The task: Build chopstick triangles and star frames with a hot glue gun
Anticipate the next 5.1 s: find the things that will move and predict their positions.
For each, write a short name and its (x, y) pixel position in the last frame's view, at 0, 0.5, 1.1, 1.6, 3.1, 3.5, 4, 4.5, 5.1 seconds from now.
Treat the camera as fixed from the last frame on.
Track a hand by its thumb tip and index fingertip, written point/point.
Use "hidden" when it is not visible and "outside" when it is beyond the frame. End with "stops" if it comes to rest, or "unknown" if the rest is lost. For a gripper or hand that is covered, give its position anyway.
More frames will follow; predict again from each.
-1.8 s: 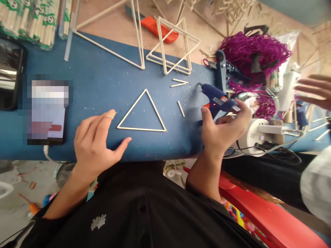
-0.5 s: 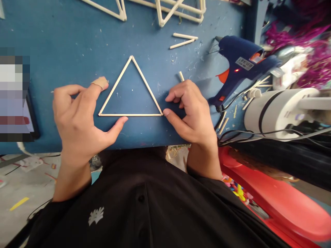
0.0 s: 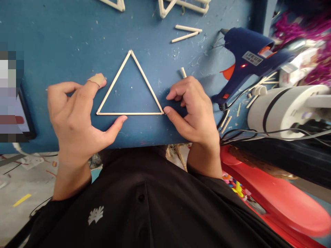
right hand: (166, 109)/(167, 103) (165, 109)/(166, 104) (164, 109)/(166, 104) (163, 109)/(165, 104) (175, 98)/(167, 107) (170, 99)/(166, 104) (173, 100)/(171, 110) (163, 117)/(164, 107) (165, 116)/(161, 109)

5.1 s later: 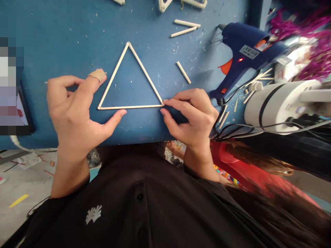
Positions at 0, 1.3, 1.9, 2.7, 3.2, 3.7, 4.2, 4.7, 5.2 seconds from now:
left hand: (123, 114)/(107, 71) (121, 113)/(107, 71) (119, 112)/(110, 70) (119, 112)/(110, 70) (118, 112)/(110, 70) (117, 112)/(109, 71) (117, 112)/(110, 73) (113, 111)/(107, 71) (92, 96)/(69, 48)
right hand: (164, 110)/(160, 103) (167, 106)/(163, 108) (169, 107)/(163, 108) (168, 109)/(165, 106) (168, 107)/(164, 106) (167, 109)/(163, 108) (166, 110)/(162, 106) (166, 109)/(168, 97) (161, 122)/(169, 91)

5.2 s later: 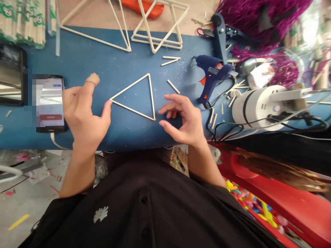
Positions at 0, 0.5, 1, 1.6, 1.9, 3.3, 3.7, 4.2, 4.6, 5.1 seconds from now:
small chopstick triangle: (138, 98) (139, 98) (131, 102) (132, 101) (132, 100) (131, 101) (132, 101) (135, 102) (128, 102) (125, 98)
left hand: (111, 103)/(103, 76) (124, 114)/(134, 99) unknown
right hand: (159, 121)/(162, 97) (156, 105)/(144, 105) (144, 113)/(133, 112) (162, 120)/(153, 116) (161, 120)/(151, 113) (162, 112)/(149, 113) (149, 122)/(147, 126) (152, 122)/(143, 120) (166, 108)/(158, 100) (158, 109)/(151, 103)

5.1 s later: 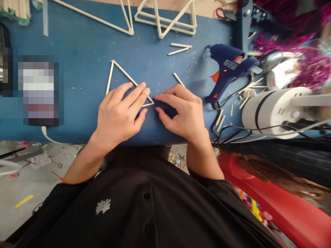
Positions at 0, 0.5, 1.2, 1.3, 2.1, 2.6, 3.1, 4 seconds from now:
right hand: (159, 106)/(153, 99) (159, 106)/(153, 108) (159, 109)/(150, 107) (159, 110)/(150, 109) (161, 105)/(152, 104) (158, 109)/(146, 101) (160, 109)/(149, 100) (164, 106)/(148, 99)

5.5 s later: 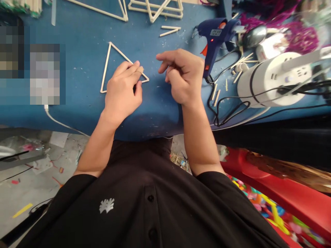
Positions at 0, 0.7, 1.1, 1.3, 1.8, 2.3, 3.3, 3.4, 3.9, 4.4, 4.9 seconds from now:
small chopstick triangle: (120, 72) (120, 72) (120, 71) (120, 71) (120, 72) (120, 72) (121, 73) (122, 74) (122, 79) (126, 73) (126, 72)
left hand: (140, 81)/(144, 68) (138, 82)/(147, 68) (140, 79)/(142, 65) (143, 86)/(150, 64) (143, 86)/(154, 67) (140, 82)/(152, 69) (137, 84)/(147, 71) (137, 87)/(148, 75) (145, 105)/(142, 101) (120, 97)/(137, 84) (138, 96)/(150, 80)
right hand: (158, 68)/(154, 58) (169, 68)/(158, 63) (159, 63)/(155, 66) (162, 62)/(155, 68) (177, 63)/(163, 65) (174, 65)/(160, 68) (156, 86)/(149, 78) (157, 88)/(148, 80) (163, 76)/(153, 75) (162, 79)/(153, 70) (157, 85)/(153, 85)

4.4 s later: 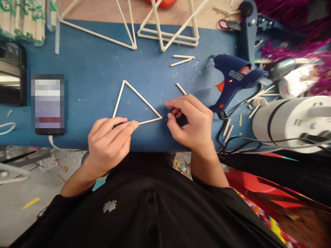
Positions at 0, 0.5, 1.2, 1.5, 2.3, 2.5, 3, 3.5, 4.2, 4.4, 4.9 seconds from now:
small chopstick triangle: (132, 110) (133, 107) (133, 106) (132, 106) (132, 106) (132, 106) (132, 106) (130, 108) (131, 110) (132, 113) (132, 142)
left hand: (125, 132)/(144, 125) (144, 129)/(157, 119) (147, 122)/(153, 123) (147, 122)/(153, 123) (147, 122)/(152, 124) (147, 122)/(152, 124) (147, 122)/(153, 124) (146, 123)/(151, 123) (107, 129)/(114, 127) (102, 128)/(109, 128) (79, 135)/(43, 130)
right hand: (170, 115)/(162, 108) (165, 121)/(161, 122) (163, 120)/(159, 122) (161, 120)/(157, 124) (164, 122)/(161, 124) (160, 121)/(160, 122) (159, 121)/(157, 122) (158, 123)/(150, 123) (163, 120)/(157, 121) (162, 126)/(159, 125) (179, 141)/(183, 139)

